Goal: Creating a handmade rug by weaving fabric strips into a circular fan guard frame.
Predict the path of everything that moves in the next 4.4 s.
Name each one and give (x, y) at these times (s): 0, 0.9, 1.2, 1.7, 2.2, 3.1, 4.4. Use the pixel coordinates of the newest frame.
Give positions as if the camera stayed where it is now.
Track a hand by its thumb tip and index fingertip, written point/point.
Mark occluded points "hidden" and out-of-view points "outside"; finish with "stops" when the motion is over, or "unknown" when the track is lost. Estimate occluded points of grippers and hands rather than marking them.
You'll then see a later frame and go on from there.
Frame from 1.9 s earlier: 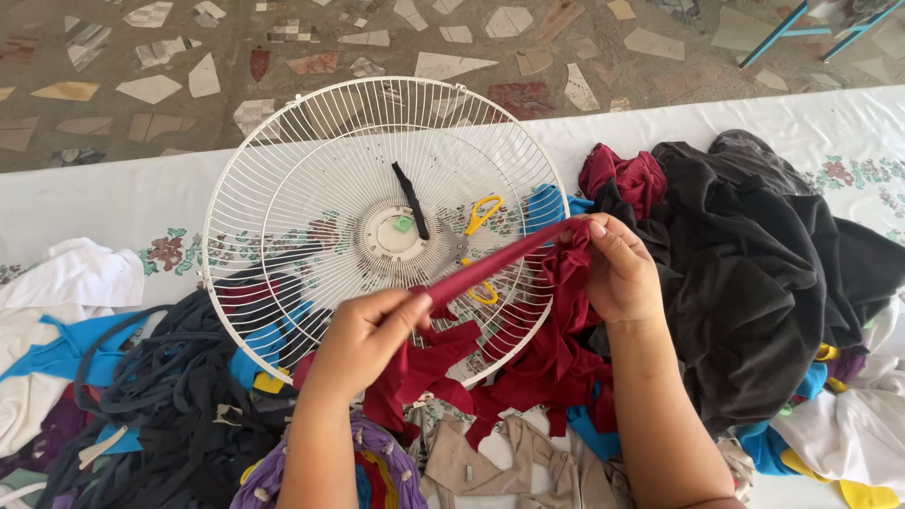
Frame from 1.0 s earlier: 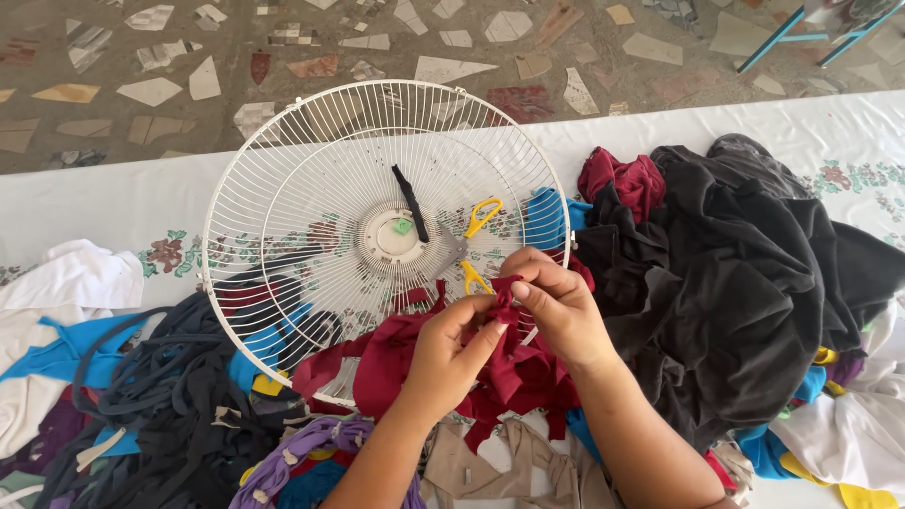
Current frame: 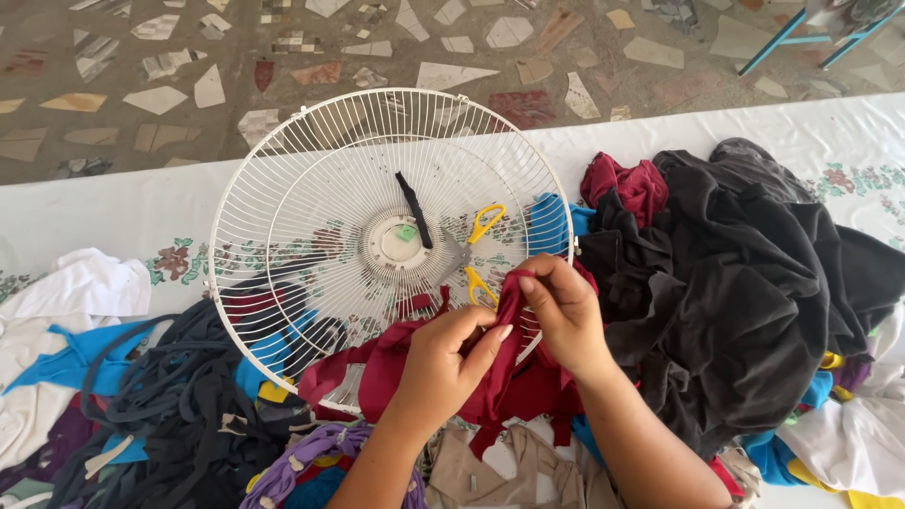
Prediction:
long burgundy fabric strip: (498, 351) (474, 353) (478, 354) (476, 358) (482, 353) (470, 341) (476, 356)
left hand: (505, 332)/(494, 324) (462, 305)/(452, 301) (471, 312)/(461, 301) (476, 322)/(473, 303) (479, 323)/(471, 318) (481, 315)/(463, 296) (482, 316)/(477, 300)
right hand: (521, 285)/(517, 284) (490, 334)/(487, 331) (478, 320)/(475, 315) (480, 317)/(483, 307) (502, 300)/(493, 295) (497, 298)/(490, 290) (497, 295)/(488, 292)

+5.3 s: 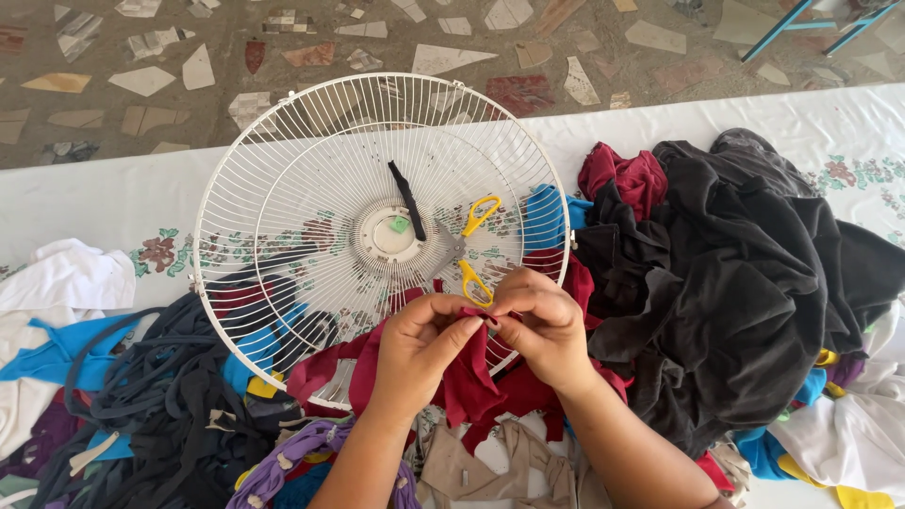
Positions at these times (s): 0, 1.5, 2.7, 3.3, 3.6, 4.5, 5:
long burgundy fabric strip: (472, 362) (477, 356) (472, 361) (475, 361) (474, 361) (486, 361) (500, 319)
left hand: (472, 322)/(472, 310) (439, 320)/(473, 308) (471, 315)/(468, 308) (475, 320)/(469, 310) (475, 322)/(466, 311) (479, 320)/(474, 317) (524, 358)/(489, 331)
right hand: (486, 324)/(495, 315) (499, 303)/(499, 303) (488, 309)/(490, 302) (488, 315)/(488, 304) (490, 312)/(487, 307) (498, 312)/(489, 313) (546, 256)/(531, 274)

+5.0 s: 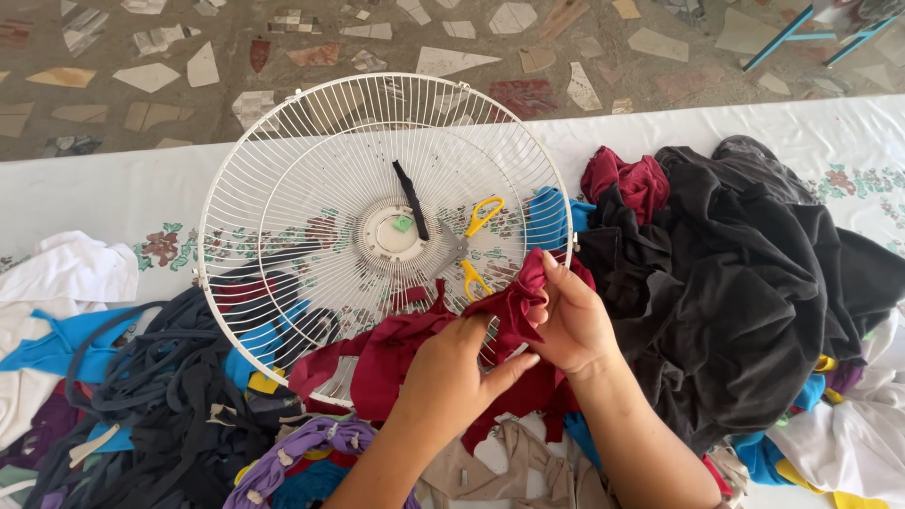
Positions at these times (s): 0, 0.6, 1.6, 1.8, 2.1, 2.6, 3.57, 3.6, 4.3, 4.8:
long burgundy fabric strip: (506, 318) (516, 320) (478, 324) (480, 349) (478, 394) (505, 329) (517, 344) (517, 351) (495, 342) (487, 345)
left hand: (529, 357)/(495, 330) (411, 309)/(413, 322) (319, 310)/(323, 314) (406, 313)/(414, 322) (467, 324)/(464, 310) (291, 279)/(292, 267) (471, 334)/(444, 321) (500, 344)/(472, 327) (468, 309)/(486, 319) (478, 308)/(481, 301)
right hand: (552, 257)/(537, 274) (611, 229)/(602, 237) (667, 215)/(660, 219) (540, 278)/(550, 271) (478, 377)/(482, 367) (758, 205)/(729, 221) (556, 261)/(547, 262) (552, 264)/(544, 264) (516, 311)/(516, 263) (500, 311)/(503, 293)

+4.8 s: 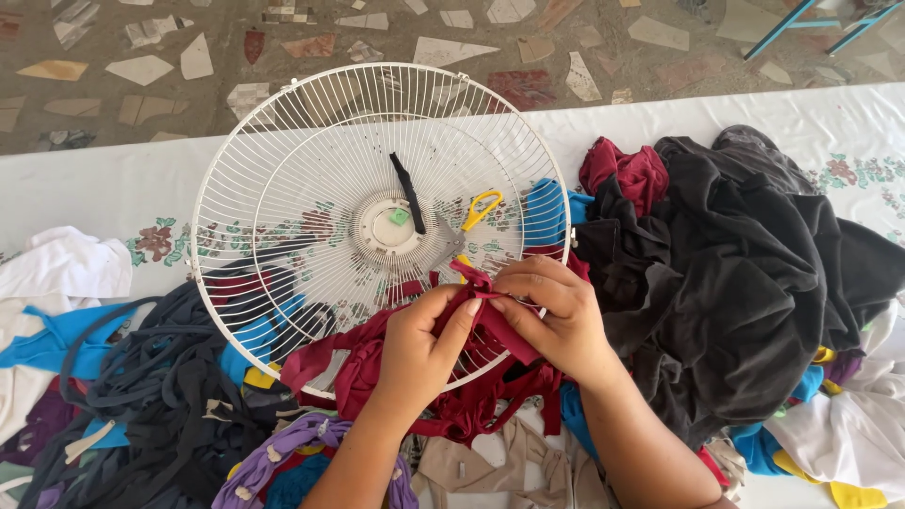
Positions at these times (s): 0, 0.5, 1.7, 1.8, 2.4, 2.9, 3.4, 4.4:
long burgundy fabric strip: (484, 339) (485, 337) (433, 333) (431, 334) (474, 343) (484, 343) (467, 333) (475, 345)
left hand: (475, 302)/(477, 295) (481, 310)/(479, 314) (174, 291)/(156, 283) (197, 280)/(191, 273) (445, 294)/(449, 274) (467, 309)/(455, 281) (461, 302)/(458, 292) (203, 272)/(208, 264)
right hand: (497, 304)/(499, 286) (506, 290)/(509, 283) (604, 220)/(601, 215) (569, 240)/(567, 239) (505, 313)/(501, 308) (492, 310)/(487, 302) (479, 335)/(474, 281) (638, 203)/(640, 186)

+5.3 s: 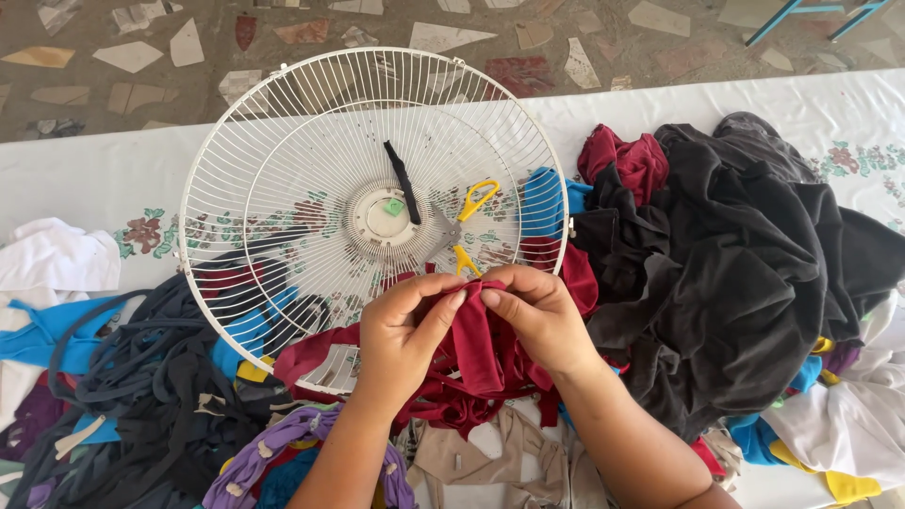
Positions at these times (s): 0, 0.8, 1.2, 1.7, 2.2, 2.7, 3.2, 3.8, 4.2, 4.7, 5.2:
long burgundy fabric strip: (474, 346) (489, 346) (487, 346) (488, 355) (489, 354) (489, 355) (495, 346) (506, 347) (494, 347) (490, 326) (471, 356)
left hand: (461, 297)/(460, 282) (481, 307)/(477, 293) (479, 300)/(468, 290) (469, 308)/(463, 301) (461, 307)/(455, 299) (466, 313)/(470, 298) (485, 319)/(484, 307) (490, 322)/(490, 312) (478, 310)/(480, 300) (421, 313)/(413, 250) (430, 299)/(426, 273)
right hand: (486, 298)/(479, 294) (496, 287)/(488, 276) (497, 294)/(491, 286) (480, 313)/(490, 299) (495, 306)/(493, 291) (492, 306)/(485, 299) (533, 262)/(520, 260) (531, 268)/(527, 263) (510, 300)/(500, 296) (603, 208)/(601, 219) (532, 298)/(540, 296)

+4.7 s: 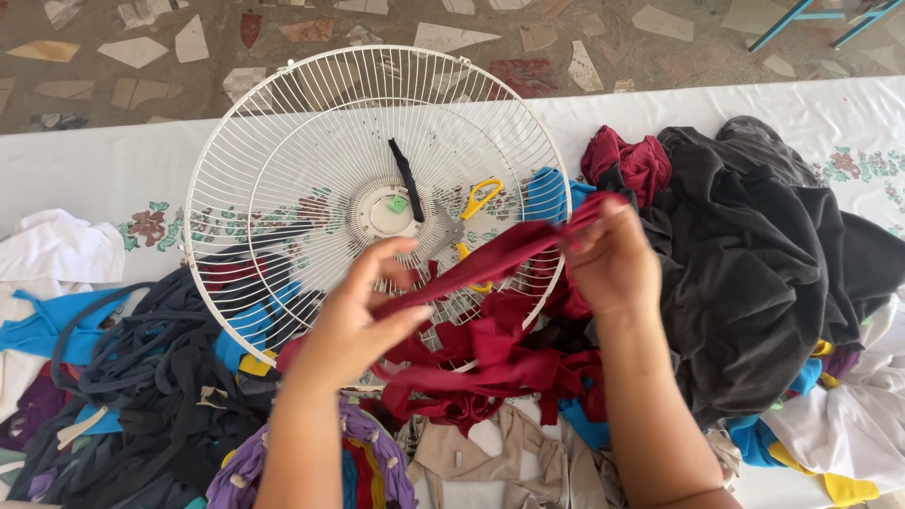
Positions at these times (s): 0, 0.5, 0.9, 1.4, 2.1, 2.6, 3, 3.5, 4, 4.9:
long burgundy fabric strip: (492, 325) (473, 354) (501, 334) (475, 334) (528, 298) (542, 340) (533, 319) (524, 291) (522, 291) (490, 346)
left hand: (425, 311)/(417, 249) (433, 298)/(429, 272) (411, 279)/(419, 267) (295, 249)/(294, 229) (311, 275)/(327, 235) (403, 266)/(416, 255) (550, 343)/(525, 287) (453, 326)/(451, 313) (390, 272)/(406, 258) (465, 308)/(448, 311)
right hand: (606, 209)/(603, 220) (535, 297)/(542, 295) (573, 235)/(571, 229) (588, 232)/(593, 232) (661, 201)/(643, 181) (591, 243)/(575, 229) (587, 248)/(568, 223) (684, 196)/(649, 184) (726, 196)/(692, 181) (518, 271)/(514, 271)

